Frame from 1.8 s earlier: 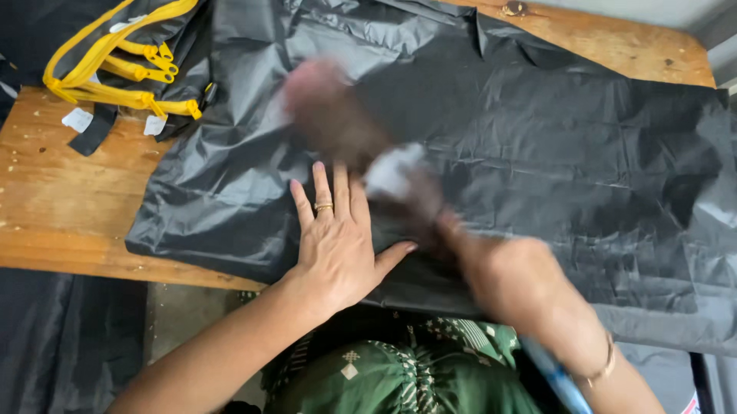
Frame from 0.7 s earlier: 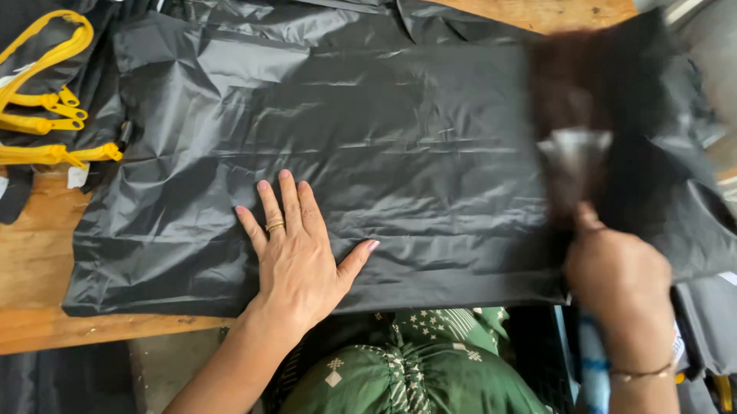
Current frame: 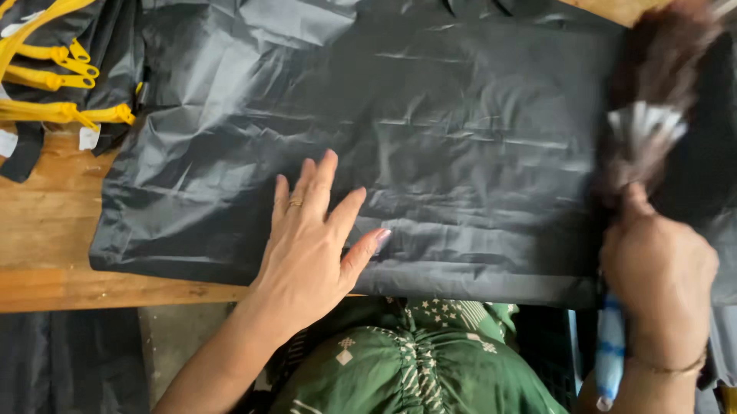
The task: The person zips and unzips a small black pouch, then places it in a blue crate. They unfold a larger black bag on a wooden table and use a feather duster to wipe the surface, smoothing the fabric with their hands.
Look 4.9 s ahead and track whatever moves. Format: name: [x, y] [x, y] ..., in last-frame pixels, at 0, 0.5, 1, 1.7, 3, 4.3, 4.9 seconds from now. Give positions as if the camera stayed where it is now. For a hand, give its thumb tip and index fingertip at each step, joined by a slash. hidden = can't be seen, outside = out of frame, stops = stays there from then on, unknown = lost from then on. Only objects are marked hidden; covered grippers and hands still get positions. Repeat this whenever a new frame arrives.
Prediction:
brown feather duster with blue handle: [645, 121] [517, 122] [521, 105] [377, 85] [656, 113] [635, 137] [528, 154]
large black fabric bag: [432, 155] [432, 155] [432, 155] [432, 155] [432, 155] [440, 174] [440, 174]
left hand: [377, 232]/[359, 190] [355, 222]/[309, 166] [381, 230]/[330, 171] [385, 232]/[336, 173] [383, 231]/[335, 182] [393, 49]/[355, 29] [381, 70]/[357, 36]
right hand: [613, 227]/[619, 192] [528, 239]/[517, 197] [532, 219]/[525, 174] [441, 179]/[416, 146] [631, 227]/[636, 196] [606, 255]/[615, 228] [564, 267]/[566, 225]

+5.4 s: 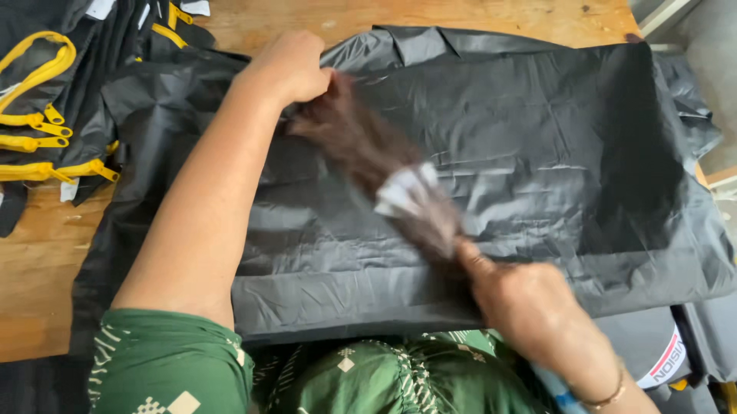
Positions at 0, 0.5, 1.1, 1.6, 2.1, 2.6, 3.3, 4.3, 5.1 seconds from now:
brown feather duster with blue handle: [407, 190] [385, 148] [406, 134] [491, 178] [447, 179] [480, 52] [396, 38] [537, 43] [537, 43]
left hand: [334, 71]/[312, 65] [317, 84]/[309, 59] [312, 67]/[308, 71] [324, 64]/[307, 51] [327, 71]/[310, 59] [330, 101]/[313, 85] [352, 128]/[356, 120] [337, 100]/[319, 96] [369, 141]/[357, 96]
right hand: [484, 281]/[469, 237] [469, 230]/[448, 191] [482, 221]/[464, 188] [547, 281]/[536, 245] [526, 280]/[500, 236] [555, 165]/[543, 133] [490, 31]/[470, 24] [471, 161]/[473, 112] [413, 148]/[417, 97]

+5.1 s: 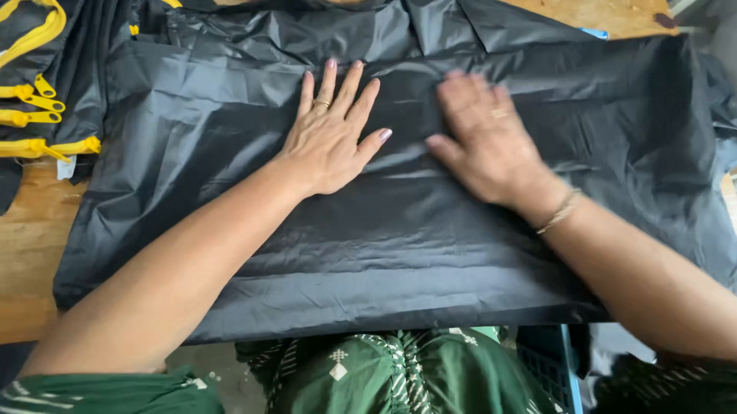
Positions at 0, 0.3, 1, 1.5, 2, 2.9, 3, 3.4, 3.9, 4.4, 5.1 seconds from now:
large black fabric bag: [397, 178] [395, 184] [396, 179] [403, 175] [404, 164] [409, 159] [407, 158] [399, 162] [397, 180] [396, 187] [395, 191]
left hand: [386, 133]/[376, 81] [390, 138]/[367, 95] [406, 226]/[382, 165] [404, 284]/[383, 214] [388, 245]/[381, 190] [386, 162]/[389, 114] [385, 164]/[386, 112] [385, 167]/[387, 115] [401, 214]/[379, 150] [393, 171]/[373, 120] [396, 172]/[389, 111]
right hand: [432, 142]/[442, 87] [468, 167]/[504, 106] [450, 250]/[468, 182] [449, 228]/[469, 162] [440, 267]/[441, 197] [423, 201]/[425, 140] [454, 188]/[459, 128] [475, 107]/[495, 60] [372, 62]/[382, 27] [408, 103]/[415, 53] [422, 169]/[447, 97]

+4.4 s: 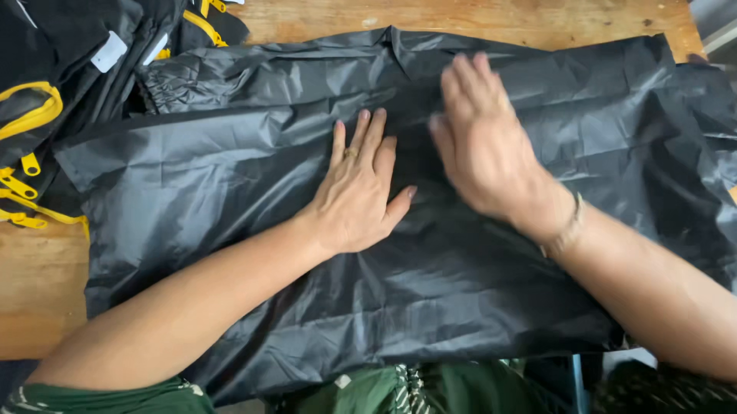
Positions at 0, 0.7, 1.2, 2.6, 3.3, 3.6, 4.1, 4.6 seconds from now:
left hand: [413, 191]/[394, 140] [414, 191]/[409, 131] [414, 189]/[408, 129] [412, 184]/[403, 123] [419, 200]/[403, 129] [418, 204]/[408, 137] [421, 207]/[411, 138] [416, 200]/[412, 141]
right hand: [431, 126]/[440, 78] [441, 190]/[470, 121] [571, 132]/[615, 91] [464, 254]/[491, 185] [453, 151]/[444, 112] [487, 131]/[520, 90] [485, 79]/[489, 59] [437, 67]/[437, 43]

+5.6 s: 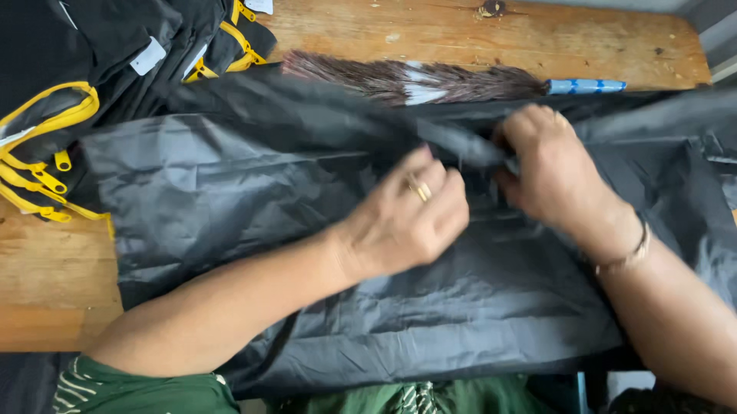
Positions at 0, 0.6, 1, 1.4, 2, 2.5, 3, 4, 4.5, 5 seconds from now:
large black fabric bag: [426, 236] [425, 227] [425, 224] [431, 230] [456, 252] [444, 252] [437, 263] [436, 264] [433, 257] [429, 263]
left hand: [455, 205]/[452, 201] [432, 192]/[426, 157] [432, 191]/[427, 159] [439, 194]/[415, 184] [443, 254]/[438, 225] [438, 266]/[424, 234] [416, 309]/[422, 296] [342, 221]/[353, 217] [349, 213]/[359, 180] [370, 264]/[386, 188]
right hand: [502, 168]/[503, 144] [462, 129]/[475, 69] [453, 135]/[471, 106] [468, 143]/[487, 115] [524, 177]/[525, 157] [539, 212]/[518, 219] [499, 245]/[488, 241] [525, 261]/[526, 239] [523, 242]/[519, 231] [462, 291]/[475, 273]

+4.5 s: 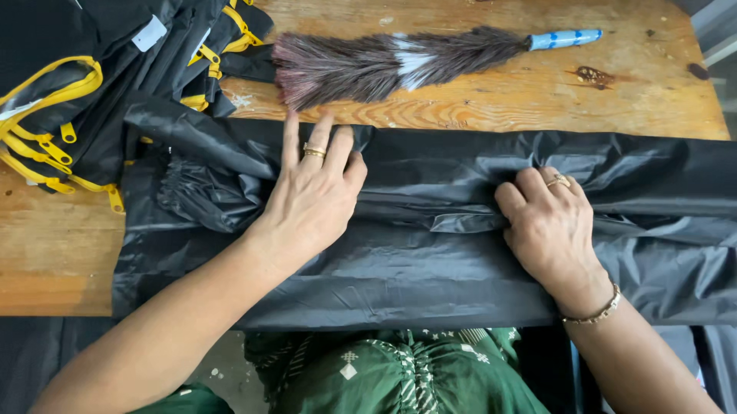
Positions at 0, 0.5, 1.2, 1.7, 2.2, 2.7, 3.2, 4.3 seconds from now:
large black fabric bag: [426, 230] [421, 231] [413, 234] [414, 236] [415, 236] [419, 236] [417, 238] [439, 238]
left hand: [345, 187]/[354, 153] [364, 235]/[379, 159] [332, 203]/[338, 199] [283, 212]/[298, 210] [272, 255]/[284, 200] [237, 216]/[246, 207] [222, 236]/[238, 207] [435, 257]/[458, 171]
right hand: [515, 218]/[511, 205] [453, 257]/[465, 238] [478, 198]/[472, 213] [475, 209]/[464, 219] [476, 205]/[468, 220] [477, 211]/[470, 222] [480, 212]/[474, 224] [461, 249]/[475, 236]

